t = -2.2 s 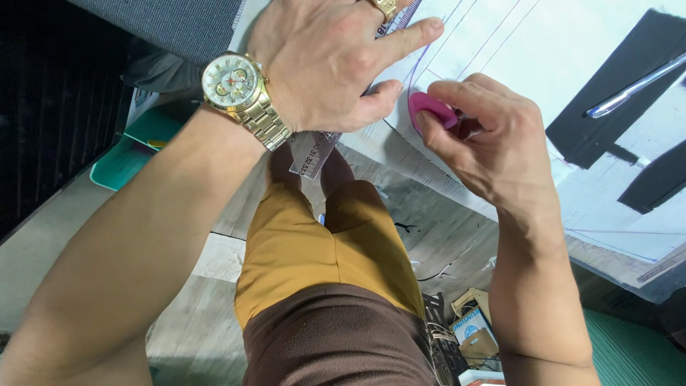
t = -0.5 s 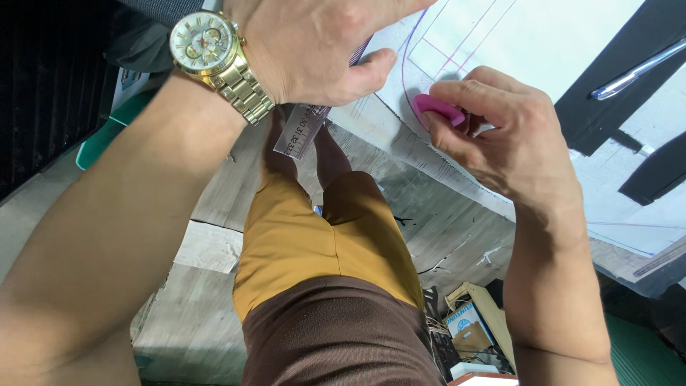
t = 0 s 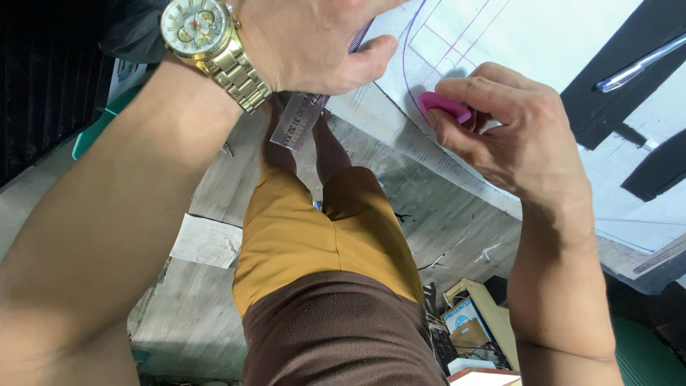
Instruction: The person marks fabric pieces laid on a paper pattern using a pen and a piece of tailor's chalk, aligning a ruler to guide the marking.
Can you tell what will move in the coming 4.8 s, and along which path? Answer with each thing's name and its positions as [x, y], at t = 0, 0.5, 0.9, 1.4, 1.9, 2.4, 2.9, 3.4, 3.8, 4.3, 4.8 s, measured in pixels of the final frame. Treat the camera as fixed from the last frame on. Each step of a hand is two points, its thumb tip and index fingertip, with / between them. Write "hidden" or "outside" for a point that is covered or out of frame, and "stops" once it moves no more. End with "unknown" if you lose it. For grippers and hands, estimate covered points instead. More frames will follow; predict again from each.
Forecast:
pink tailor's chalk: [443, 107] [489, 133] [523, 159] [543, 150] [502, 133] [464, 118] [450, 116] [461, 135] [460, 130] [461, 133] [508, 157]
clear straight plastic ruler: hidden [330, 34] outside [338, 159] [421, 142] [422, 137] [425, 141] [424, 134] [429, 139] [436, 146] [441, 162]
right hand: [426, 113]/[429, 101] [479, 147]/[482, 121] [519, 166]/[517, 134] [532, 161]/[534, 139] [504, 141]/[505, 118] [463, 121]/[465, 104] [450, 116]/[451, 106] [461, 136]/[462, 133] [459, 130]/[460, 127] [460, 133]/[460, 132] [507, 158]/[510, 151]

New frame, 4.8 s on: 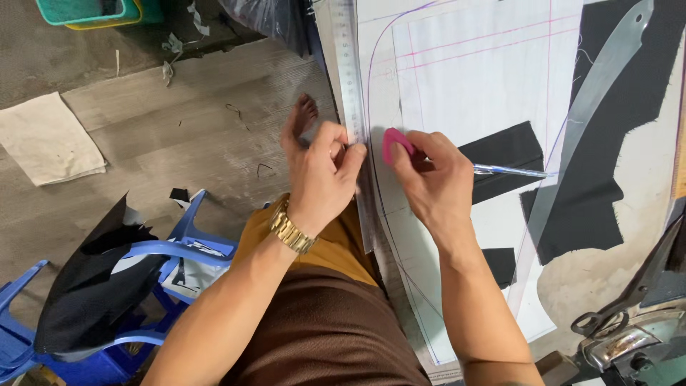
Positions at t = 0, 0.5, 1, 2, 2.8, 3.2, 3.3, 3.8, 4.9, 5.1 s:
pink tailor's chalk: [397, 146] [386, 121] [386, 123] [380, 120] [381, 130] [393, 148] [389, 142] [379, 135] [403, 180] [389, 169]
clear straight plastic ruler: [355, 123] [360, 140] [361, 140] [361, 140] [363, 142] [362, 159] [362, 157] [363, 159] [364, 181] [368, 190]
left hand: [359, 147]/[350, 145] [356, 163]/[348, 162] [361, 168]/[352, 164] [355, 169]/[352, 168] [363, 163]/[356, 160] [363, 173]/[354, 171] [363, 174]/[354, 172] [362, 178]/[356, 177] [367, 194]/[358, 188] [367, 202]/[362, 197]
right hand: [396, 144]/[400, 144] [389, 120]/[390, 115] [389, 120]/[390, 118] [377, 120]/[376, 122] [381, 130]/[380, 130] [393, 147]/[395, 146] [390, 140]/[392, 139] [380, 135]/[381, 134] [402, 181]/[403, 178] [390, 169]/[393, 166]

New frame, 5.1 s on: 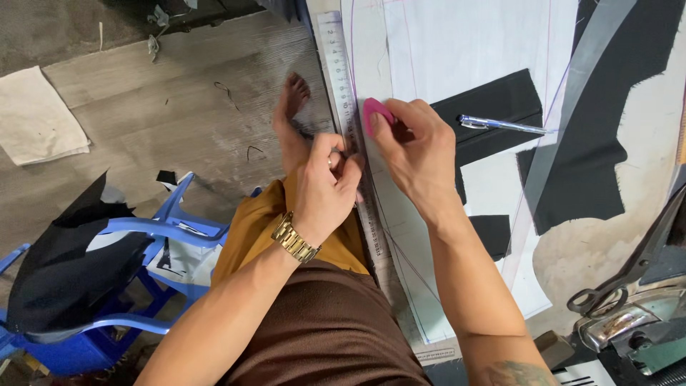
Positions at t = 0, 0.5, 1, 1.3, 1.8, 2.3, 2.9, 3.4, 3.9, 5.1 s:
pink tailor's chalk: [376, 116] [371, 114] [371, 113] [371, 118] [391, 150] [375, 135] [374, 135] [380, 171] [397, 183] [384, 183]
clear straight plastic ruler: [354, 144] [354, 145] [352, 139] [353, 139] [358, 162] [359, 170] [359, 169] [358, 164] [368, 197] [365, 196]
left hand: [353, 157]/[347, 151] [352, 162]/[345, 155] [352, 162]/[348, 155] [341, 159]/[341, 160] [360, 176]/[350, 172] [360, 182]/[354, 177] [361, 181]/[355, 177] [359, 177]/[351, 175] [370, 210]/[363, 207] [369, 209]/[362, 207]
right hand: [377, 114]/[380, 112] [373, 112]/[373, 111] [371, 113]/[372, 109] [367, 120]/[366, 120] [391, 152]/[391, 148] [376, 134]/[378, 132] [375, 135]/[374, 134] [380, 172]/[378, 168] [398, 183]/[400, 181] [383, 183]/[384, 180]

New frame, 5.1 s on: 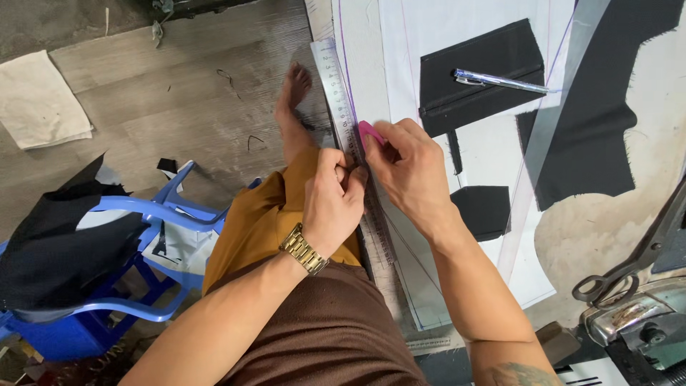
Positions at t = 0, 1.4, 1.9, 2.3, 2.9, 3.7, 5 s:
pink tailor's chalk: [371, 136] [376, 151] [378, 167] [391, 215] [479, 252] [483, 382] [469, 358]
clear straight plastic ruler: [353, 155] [361, 179] [360, 176] [362, 177] [387, 183] [434, 326] [457, 332]
left hand: [357, 169]/[349, 168] [366, 191]/[359, 188] [364, 188]/[355, 186] [365, 187]/[355, 187] [379, 211]/[378, 194] [421, 337]/[447, 320] [433, 349]/[467, 334]
right hand: [369, 136]/[371, 134] [375, 152]/[378, 147] [378, 171]/[378, 166] [389, 218]/[388, 214] [481, 257]/[485, 254] outside/[493, 378] [470, 364]/[472, 349]

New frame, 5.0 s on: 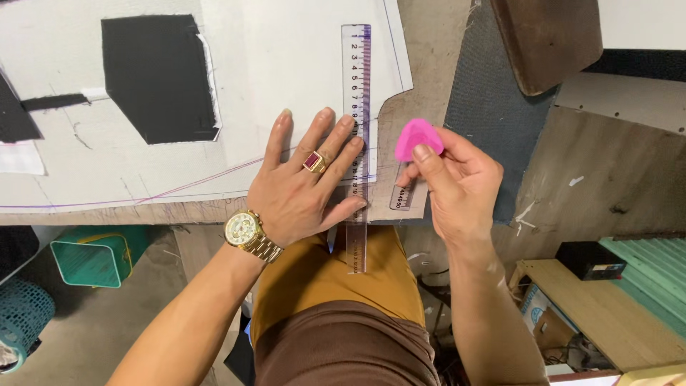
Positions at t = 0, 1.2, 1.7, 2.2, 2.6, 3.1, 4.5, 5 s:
pink tailor's chalk: [418, 142] [420, 144] [410, 134] [393, 121] [383, 110] [376, 108] [466, 135] [438, 112]
clear straight plastic ruler: [356, 152] [356, 148] [356, 148] [356, 149] [355, 148] [353, 149] [333, 183] [297, 169]
left hand: [367, 196]/[363, 139] [366, 193]/[361, 140] [363, 194]/[360, 141] [362, 193]/[359, 140] [361, 192]/[358, 139] [360, 190]/[357, 137] [374, 187]/[325, 167] [339, 179]/[289, 167]
right hand: [417, 148]/[418, 126] [417, 150]/[424, 133] [410, 143]/[422, 126] [391, 129]/[395, 115] [384, 116]/[384, 116] [375, 113]/[375, 109] [471, 143]/[474, 126] [445, 118]/[443, 96]

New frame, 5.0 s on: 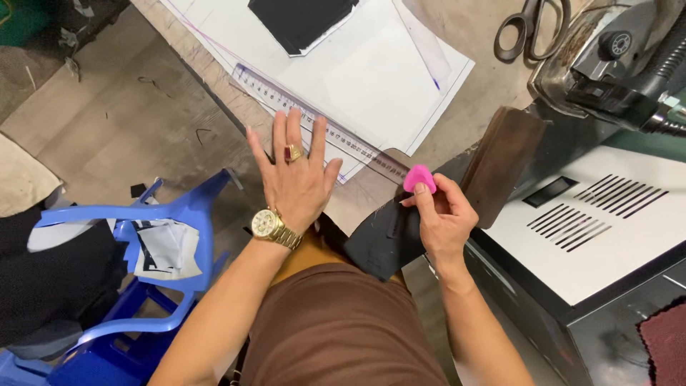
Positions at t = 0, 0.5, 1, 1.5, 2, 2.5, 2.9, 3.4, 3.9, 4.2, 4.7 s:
pink tailor's chalk: [419, 180] [433, 128] [429, 126] [419, 124] [389, 126] [365, 128] [366, 133] [407, 170] [405, 169] [400, 167] [392, 157]
clear straight plastic ruler: [324, 129] [343, 136] [342, 136] [342, 136] [339, 134] [334, 131] [337, 134] [332, 142] stops
left hand: [338, 160]/[321, 123] [377, 188]/[383, 159] [374, 183]/[383, 159] [375, 183]/[384, 159] [373, 182]/[384, 158] [369, 182]/[377, 161] [370, 182]/[377, 160] [363, 187]/[373, 164] [357, 192]/[367, 174] stops
right hand: [420, 186]/[428, 175] [432, 134]/[432, 135] [429, 128]/[428, 128] [420, 126]/[422, 124] [389, 129]/[389, 118] [368, 132]/[362, 123] [372, 140]/[366, 132] [407, 175]/[406, 171] [396, 173]/[396, 173] [391, 169]/[393, 168] [390, 162]/[391, 157]

